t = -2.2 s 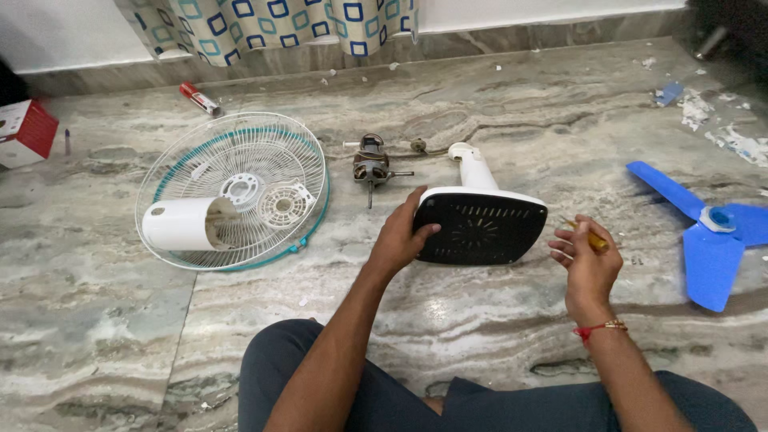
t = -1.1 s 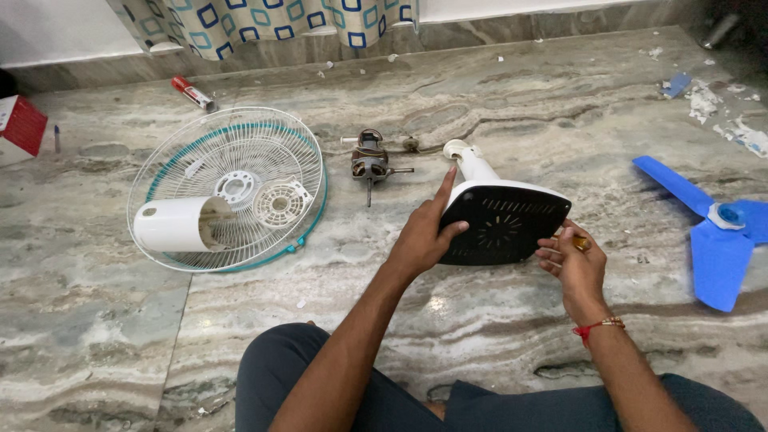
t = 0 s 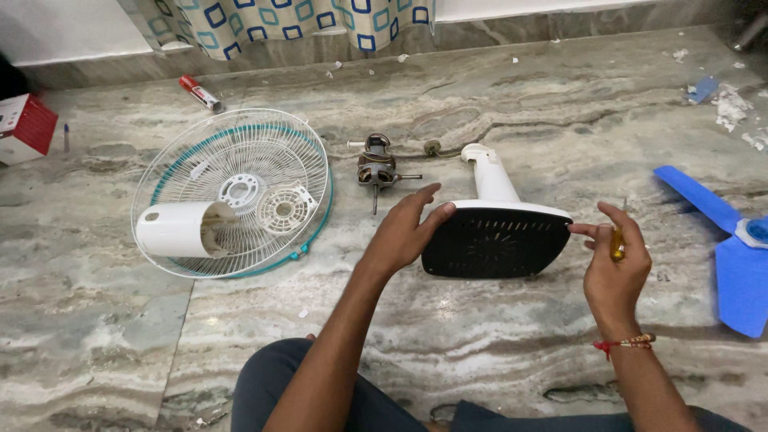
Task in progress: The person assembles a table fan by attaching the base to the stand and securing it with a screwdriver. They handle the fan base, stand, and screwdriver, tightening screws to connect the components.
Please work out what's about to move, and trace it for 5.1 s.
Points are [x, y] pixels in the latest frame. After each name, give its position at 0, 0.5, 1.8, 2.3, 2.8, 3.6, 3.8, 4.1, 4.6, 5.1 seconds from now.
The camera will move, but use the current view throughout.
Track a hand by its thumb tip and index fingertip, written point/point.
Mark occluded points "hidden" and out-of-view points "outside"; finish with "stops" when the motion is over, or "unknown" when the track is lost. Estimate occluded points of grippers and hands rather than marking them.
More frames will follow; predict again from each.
white fan stand with base: [496, 218] [494, 218] [487, 222] [470, 248] [476, 252] [498, 277] [498, 277] [498, 279] [494, 278] [490, 273]
yellow screwdriver: [618, 240] [574, 204] [523, 258] [486, 289] [573, 239] [582, 197] [576, 194] [560, 190] [583, 198] [584, 255]
white knob screw: hidden hidden [495, 183] [495, 183] [495, 183] [528, 197] [525, 196] [527, 201] [521, 200] [508, 192]
left hand: [452, 205]/[437, 184] [459, 195]/[462, 209] [471, 219]/[456, 184] [486, 214]/[456, 159] [492, 210]/[467, 161] [500, 206]/[483, 156] [500, 199]/[481, 153] [503, 201]/[481, 156] [495, 200]/[475, 157] [480, 194]/[462, 152]
right hand: [605, 224]/[598, 206] [530, 240]/[543, 198] [520, 286]/[511, 269] [489, 311]/[487, 299] [537, 247]/[539, 237] [516, 207]/[539, 194] [515, 209]/[533, 193] [528, 213]/[530, 195] [534, 224]/[540, 196] [565, 276]/[571, 273]

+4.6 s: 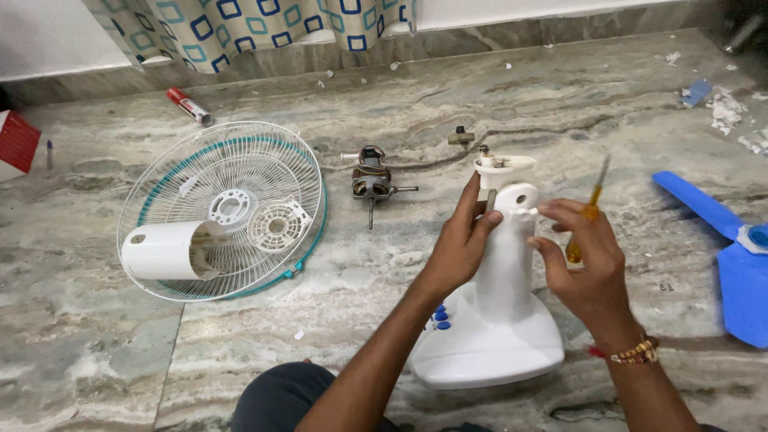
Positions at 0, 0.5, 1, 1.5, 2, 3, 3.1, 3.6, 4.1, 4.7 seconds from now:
yellow screwdriver: [589, 212] [585, 262] [583, 295] hidden hidden hidden hidden hidden hidden hidden
white knob screw: [524, 212] [510, 204] [510, 204] [521, 208] [532, 213] [522, 209] [527, 212] stops
left hand: [498, 213]/[475, 169] [482, 207]/[461, 165] [486, 207]/[462, 163] [495, 210]/[469, 167] stops
right hand: [539, 237]/[544, 210] [567, 284]/[572, 280] [571, 249]/[577, 234] [513, 223]/[542, 195] [515, 212]/[538, 216] [528, 219]/[521, 198] [544, 222]/[516, 211] [514, 219]/[538, 201] [514, 216]/[542, 207] [519, 216]/[556, 194]

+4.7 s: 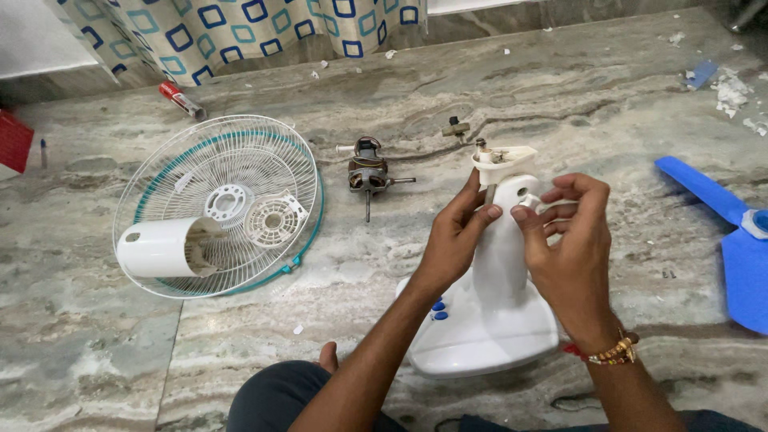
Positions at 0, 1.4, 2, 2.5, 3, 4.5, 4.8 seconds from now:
right hand: [517, 210]/[556, 188] [525, 228]/[508, 220] [515, 211]/[543, 195] [545, 222]/[514, 211] [515, 213]/[539, 192] [545, 224]/[516, 219] [529, 211]/[558, 192]

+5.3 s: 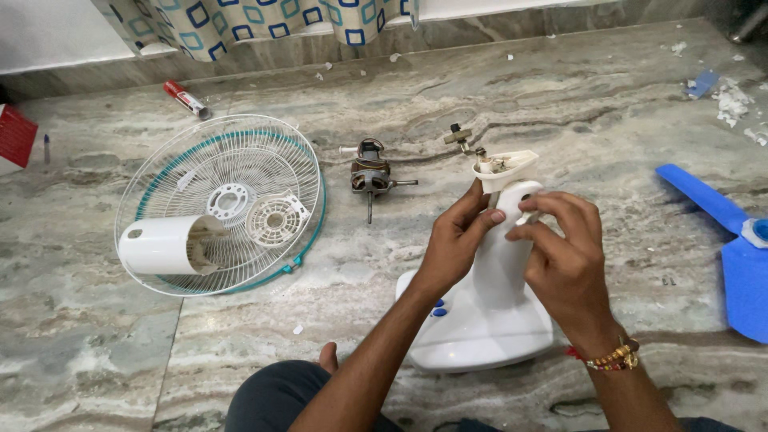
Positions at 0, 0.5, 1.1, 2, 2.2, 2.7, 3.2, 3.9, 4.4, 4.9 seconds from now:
white knob screw: [528, 214] [528, 212] [521, 216] [526, 218] [526, 215] [529, 216] [550, 204] [607, 203] [698, 215] [642, 245]
left hand: [500, 213]/[491, 174] [497, 212]/[483, 176] [496, 210]/[485, 177] [499, 215]/[498, 184] [496, 214]/[493, 183] [500, 215]/[498, 194] [483, 204]/[477, 177] [483, 202]/[470, 172] [484, 198]/[471, 169] [483, 198]/[476, 177]
right hand: [542, 239]/[516, 232] [516, 220]/[534, 202] [551, 239]/[531, 227] [548, 234]/[525, 219] [547, 240]/[519, 228] [516, 222]/[535, 209] [564, 217]/[549, 213] [607, 210]/[612, 191] [691, 224]/[709, 218] [642, 249]/[647, 248]

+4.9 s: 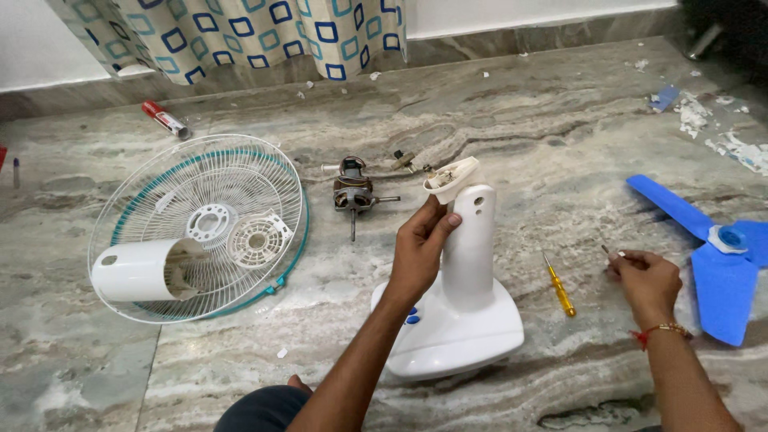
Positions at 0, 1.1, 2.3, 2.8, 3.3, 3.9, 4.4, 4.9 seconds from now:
yellow screwdriver: [558, 286] [558, 286] [558, 286] [555, 280] [559, 223] [526, 238] [526, 240] [521, 249]
left hand: [456, 216]/[450, 194] [455, 215]/[448, 196] [447, 213]/[427, 195] [454, 215]/[423, 185] [459, 217]/[433, 174] [467, 221]/[441, 174] [472, 223]/[435, 174] [477, 224]/[455, 168]
right hand: [614, 259]/[619, 257] [620, 238]/[623, 234] [560, 274]/[578, 274] [543, 292]/[563, 289] [564, 241]/[563, 231] [537, 249]/[538, 235] [534, 245]/[540, 237] [529, 250]/[534, 246]

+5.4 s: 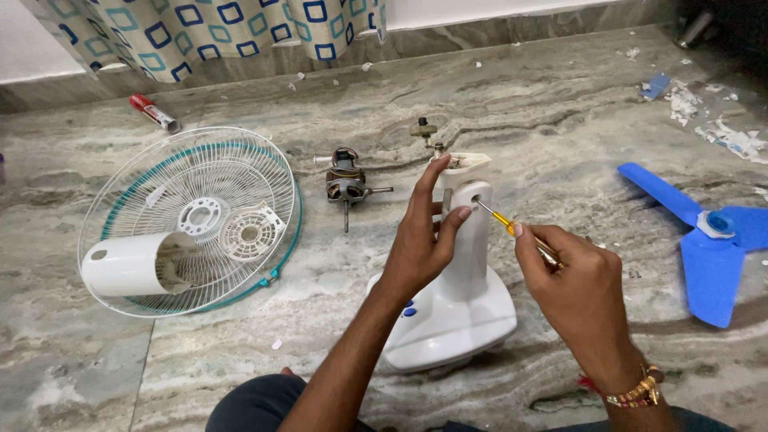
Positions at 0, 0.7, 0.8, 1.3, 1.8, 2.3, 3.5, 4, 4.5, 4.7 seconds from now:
white fan stand with base: [458, 278] [458, 277] [456, 278] [459, 276] [468, 281] [460, 268] [454, 256] stops
yellow screwdriver: [514, 228] [507, 228] [506, 229] [496, 225] [503, 221] [509, 213] [509, 189] [504, 184] [534, 181] [562, 185]
left hand: [468, 209]/[442, 156] [473, 216]/[440, 160] [471, 215]/[442, 160] [472, 220]/[445, 163] [479, 223]/[454, 166] [465, 207]/[438, 147] [462, 197]/[431, 143] [466, 196]/[435, 139] [462, 190]/[429, 135] [461, 188]/[427, 132]
right hand: [521, 233]/[528, 229] [512, 236]/[520, 227] [510, 238]/[516, 228] [501, 238]/[490, 235] [508, 244]/[505, 221] [506, 224]/[503, 193] [495, 192]/[513, 178] [529, 201]/[507, 190] [547, 197]/[542, 181] [564, 193]/[570, 181]

